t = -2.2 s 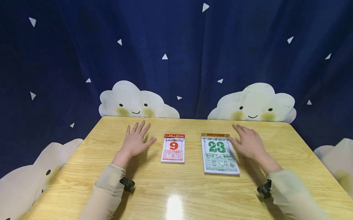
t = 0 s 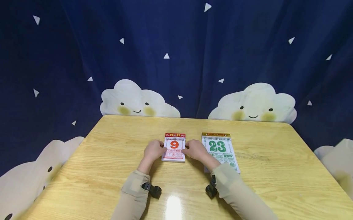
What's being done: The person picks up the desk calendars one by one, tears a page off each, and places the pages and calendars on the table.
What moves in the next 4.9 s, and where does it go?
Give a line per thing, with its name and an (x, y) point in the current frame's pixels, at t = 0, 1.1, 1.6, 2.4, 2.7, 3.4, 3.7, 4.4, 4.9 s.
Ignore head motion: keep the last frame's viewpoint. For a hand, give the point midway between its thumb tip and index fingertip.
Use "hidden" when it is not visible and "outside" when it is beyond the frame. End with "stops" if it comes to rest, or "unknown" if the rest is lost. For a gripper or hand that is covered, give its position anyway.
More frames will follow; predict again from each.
small red tear-off calendar: (174, 147) (177, 143) (182, 140) (192, 133) (192, 131) stops
left hand: (167, 148) (168, 142) (172, 137) (181, 131) (181, 130) stops
right hand: (185, 149) (189, 142) (194, 138) (204, 133) (205, 130) (206, 128) (197, 134) (192, 145) (193, 144)

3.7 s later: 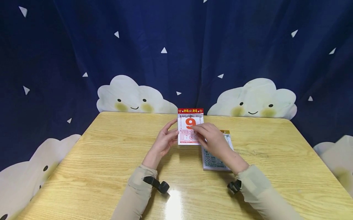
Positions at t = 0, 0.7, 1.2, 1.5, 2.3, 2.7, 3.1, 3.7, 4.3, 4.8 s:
calendar page with red 9: hidden (190, 128) (191, 129) (190, 128) (190, 127) (191, 125) (195, 122) (196, 120) stops
right hand: (195, 132) (190, 143) (191, 142) (192, 141) (194, 135) (199, 128) (203, 121) (206, 119) stops

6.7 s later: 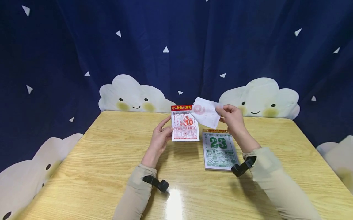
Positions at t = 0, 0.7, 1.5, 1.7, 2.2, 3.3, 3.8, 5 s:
small red tear-off calendar: (185, 123) (186, 124) (176, 123) (175, 125) (171, 128) (167, 135) (166, 139) (164, 141)
calendar page with red 9: (206, 112) (208, 113) (217, 109) (214, 110) (207, 117) (194, 126) (184, 134) (186, 142)
left hand: (174, 123) (175, 123) (165, 123) (163, 124) (160, 127) (158, 132) (159, 134) (155, 138)
right hand: (218, 110) (222, 109) (233, 109) (230, 110) (218, 114) (200, 121) (189, 132) (182, 153)

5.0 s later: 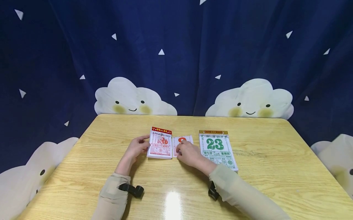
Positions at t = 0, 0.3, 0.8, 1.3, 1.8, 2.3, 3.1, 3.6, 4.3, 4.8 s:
left hand: (152, 141) (151, 143) (151, 144) (150, 141) (166, 141) (184, 143) (202, 151) unknown
right hand: (179, 155) (180, 152) (180, 152) (182, 151) (194, 145) (209, 144) (229, 144) (233, 148) (234, 147) (231, 144)

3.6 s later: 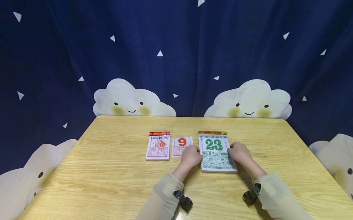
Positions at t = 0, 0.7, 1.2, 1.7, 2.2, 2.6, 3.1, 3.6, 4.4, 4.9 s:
large green tear-off calendar: (216, 152) (217, 150) (215, 147) (210, 145) (204, 142) (199, 138) (195, 129) (190, 128) (188, 125) (187, 125)
right hand: (232, 149) (233, 148) (230, 144) (225, 141) (220, 138) (215, 133) (211, 125) (209, 124) (207, 120) (193, 137)

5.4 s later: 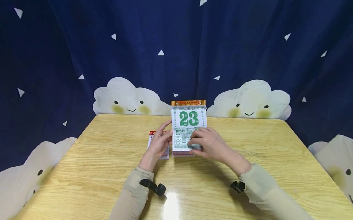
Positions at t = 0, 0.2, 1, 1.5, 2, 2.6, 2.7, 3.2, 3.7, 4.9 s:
calendar page with green 23: (189, 128) (190, 128) (189, 126) (190, 122) (194, 113) (202, 108) (203, 107) (205, 108) (208, 106) (209, 103)
right hand: (191, 149) (191, 148) (191, 144) (195, 126) (206, 111) (218, 99) (220, 98) (220, 98) (221, 95) (215, 89)

